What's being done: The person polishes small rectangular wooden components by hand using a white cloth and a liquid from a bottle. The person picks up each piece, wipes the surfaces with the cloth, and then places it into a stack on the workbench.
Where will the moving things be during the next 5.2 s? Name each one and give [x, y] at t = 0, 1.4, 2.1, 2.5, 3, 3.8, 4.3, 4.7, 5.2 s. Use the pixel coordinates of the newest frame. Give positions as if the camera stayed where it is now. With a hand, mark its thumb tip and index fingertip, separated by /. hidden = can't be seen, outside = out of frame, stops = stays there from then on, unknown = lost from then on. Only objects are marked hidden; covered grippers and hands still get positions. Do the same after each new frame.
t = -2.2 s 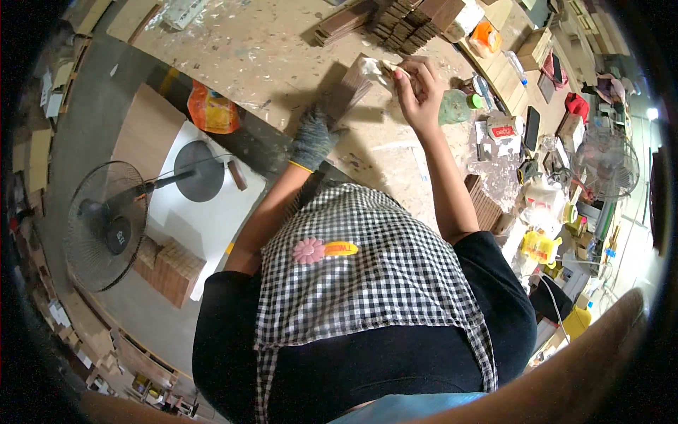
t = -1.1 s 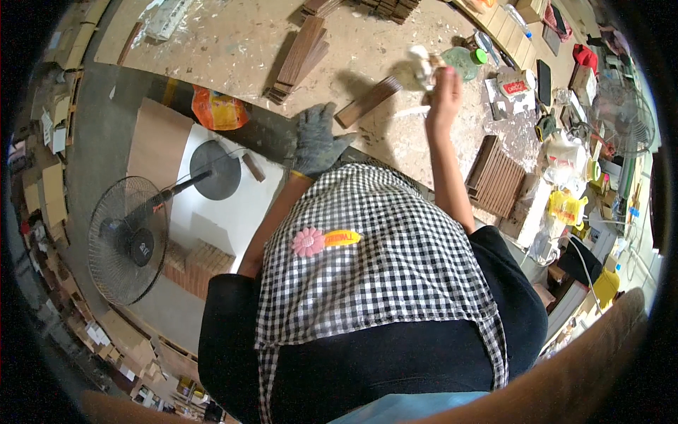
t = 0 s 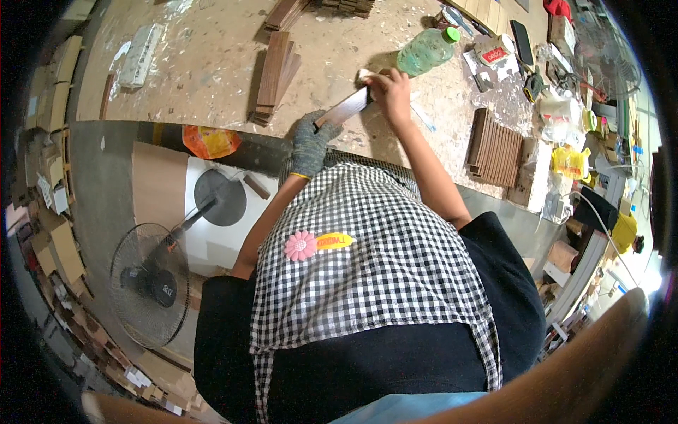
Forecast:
bundle of brown wooden strips: [342, 109] [338, 107] [330, 102] [329, 99] stops
stained white cloth: [369, 78] [371, 74] [405, 77] stops
thin metal blade: [423, 116] [423, 116] [422, 115] [411, 117] [357, 80] stops
left hand: [336, 122]/[334, 117] [324, 119]/[322, 111] [314, 119]/[310, 110] [310, 116]/[308, 108] stops
right hand: [373, 86]/[373, 77] [360, 99]/[352, 83] [428, 123]/[436, 120] [413, 125]/[421, 124] [363, 86]/[360, 70] [360, 89]/[355, 74] [357, 91]/[353, 74] [360, 92]/[355, 75] [363, 104]/[354, 78]

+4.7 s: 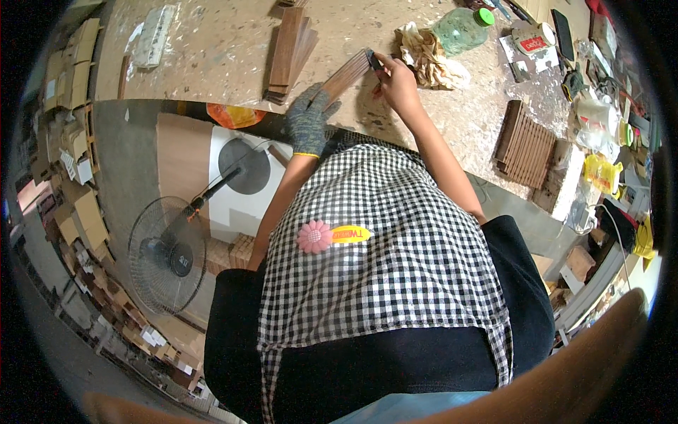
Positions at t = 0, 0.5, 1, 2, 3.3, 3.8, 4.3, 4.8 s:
bundle of brown wooden strips: [345, 76] [345, 77] [345, 77] [348, 73] [349, 76] [346, 103] [338, 109] [329, 107]
stained white cloth: [430, 59] [430, 59] [430, 59] [430, 59] [425, 53] [422, 91] [436, 102] [513, 26]
green plastic bottle: [462, 31] [462, 31] [462, 31] [462, 31] [462, 31] [462, 31] [462, 31] [458, 52]
thin metal blade: [375, 63] [375, 65] [376, 65] [372, 66] [433, 119] stops
left hand: [324, 94]/[323, 87] [324, 94]/[324, 88] [325, 93]/[324, 87] [326, 92]/[324, 84] [320, 94]/[320, 88] [318, 124]/[319, 114] [307, 128]/[309, 114] [302, 124]/[303, 112]
right hand: [381, 73]/[376, 55] [384, 87]/[375, 59] [380, 76]/[375, 59] [379, 76]/[372, 60] [449, 70]/[456, 58] [427, 102]/[430, 97] [477, 120]/[483, 102] [518, 41]/[526, 40]

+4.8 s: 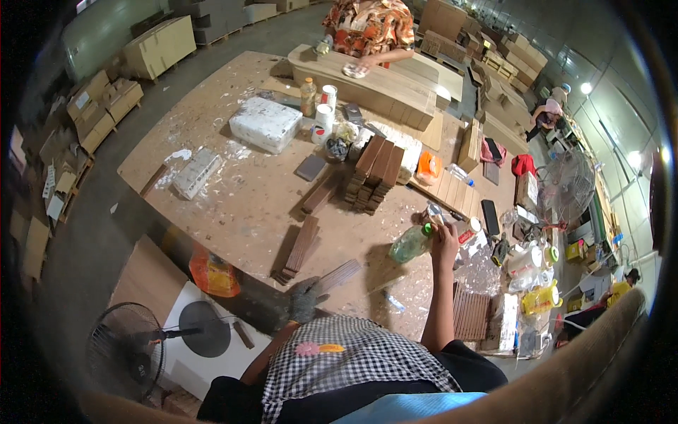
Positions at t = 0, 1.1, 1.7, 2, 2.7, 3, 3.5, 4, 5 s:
bundle of brown wooden strips: [335, 278] [341, 270] [345, 268] [345, 276] [349, 268] [350, 271] [355, 263] stops
stained white cloth: [438, 220] [433, 214] [426, 248] [409, 262] [390, 229] [381, 264] [390, 254] [372, 272] [384, 260]
green plastic bottle: [410, 244] [415, 234] [438, 220] [430, 224] [407, 224] stops
left hand: [318, 284]/[317, 280] [325, 281]/[325, 275] [326, 303]/[332, 275] [334, 305]/[341, 290] [342, 294]/[343, 281] [349, 282]/[346, 282] [352, 275]/[352, 275] [343, 280]/[338, 278] [343, 271]/[343, 274]
right hand: [435, 228]/[440, 226] [429, 225]/[440, 214] [459, 229]/[451, 223] [434, 235]/[423, 231] [395, 235]/[396, 229] [363, 267]/[358, 251] [371, 253]/[367, 242] [350, 281]/[349, 275] [370, 255]/[367, 251]

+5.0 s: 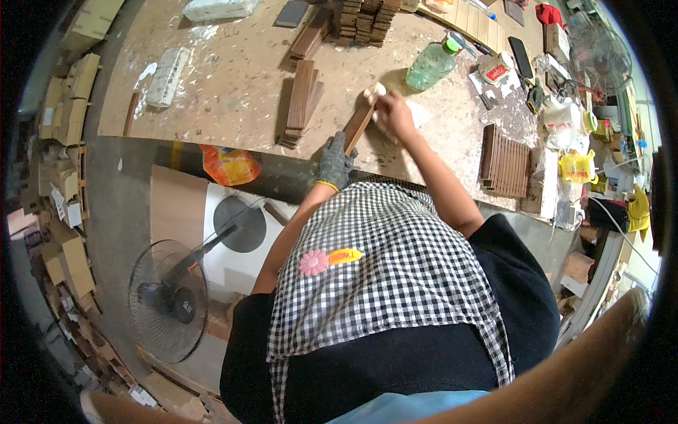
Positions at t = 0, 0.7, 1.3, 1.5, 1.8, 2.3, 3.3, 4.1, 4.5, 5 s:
bundle of brown wooden strips: [358, 125] [356, 121] [359, 123] [351, 122] [347, 115] [366, 105] [369, 122] [360, 114] [343, 127] [330, 129]
stained white cloth: [400, 112] [380, 117] [401, 95] [376, 134] [373, 131] [379, 132] [471, 34] [485, 23] [409, 109] [376, 124]
green plastic bottle: [432, 65] [432, 65] [432, 65] [432, 65] [432, 65] [432, 65] [455, 57] [445, 49] [438, 71] [438, 71]
left hand: [344, 136]/[346, 139] [355, 148]/[351, 142] [351, 145]/[345, 133] [337, 147]/[334, 136] [332, 129]/[331, 122] [315, 107]/[346, 108] [362, 151]/[348, 137] [363, 145]/[353, 133] [336, 142]/[330, 133] [336, 142]/[331, 137]
right hand: [378, 108]/[374, 102] [359, 130]/[348, 117] [408, 90]/[406, 87] [355, 143]/[342, 132] [344, 145]/[342, 132] [360, 143]/[350, 131] [465, 44]/[476, 31] [477, 38]/[488, 24] [378, 113]/[365, 97] [331, 140]/[325, 132]

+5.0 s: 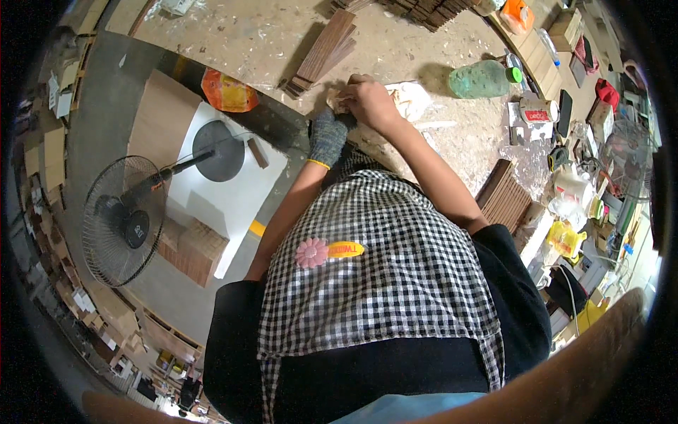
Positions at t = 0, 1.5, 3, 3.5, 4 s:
bundle of brown wooden strips: [352, 90] [390, 93] [390, 104] [399, 101] [380, 100]
stained white cloth: [400, 102] [420, 128] [433, 114] [440, 115] [456, 134]
left hand: [354, 106]/[349, 99] [372, 117]/[360, 98] [376, 118]/[366, 93] [379, 118]/[374, 95] [336, 93]/[350, 99]
right hand: [348, 102]/[345, 92] [378, 134]/[375, 119] [426, 109]/[423, 91] [438, 98]/[436, 84] [516, 129]/[526, 125]

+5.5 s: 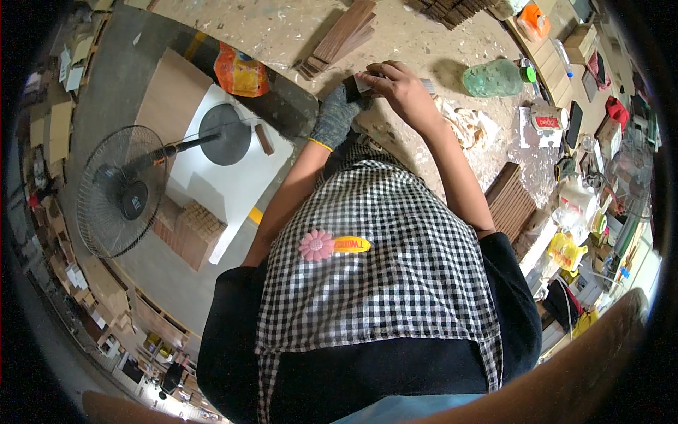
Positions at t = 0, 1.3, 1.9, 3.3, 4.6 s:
bundle of brown wooden strips: [388, 87] [395, 80] [394, 84] [400, 77] [403, 75]
small dark sanding pad: [356, 87] [440, 62] [432, 61] [444, 71] [517, 118]
left hand: [369, 97]/[364, 81] [371, 97]/[366, 85] [371, 101]/[365, 88] [369, 85]/[369, 84] [379, 88]/[377, 85]
right hand: [385, 88]/[363, 73] [441, 74]/[444, 55] [445, 78]/[438, 55] [444, 85]/[452, 67] [511, 119]/[523, 114]

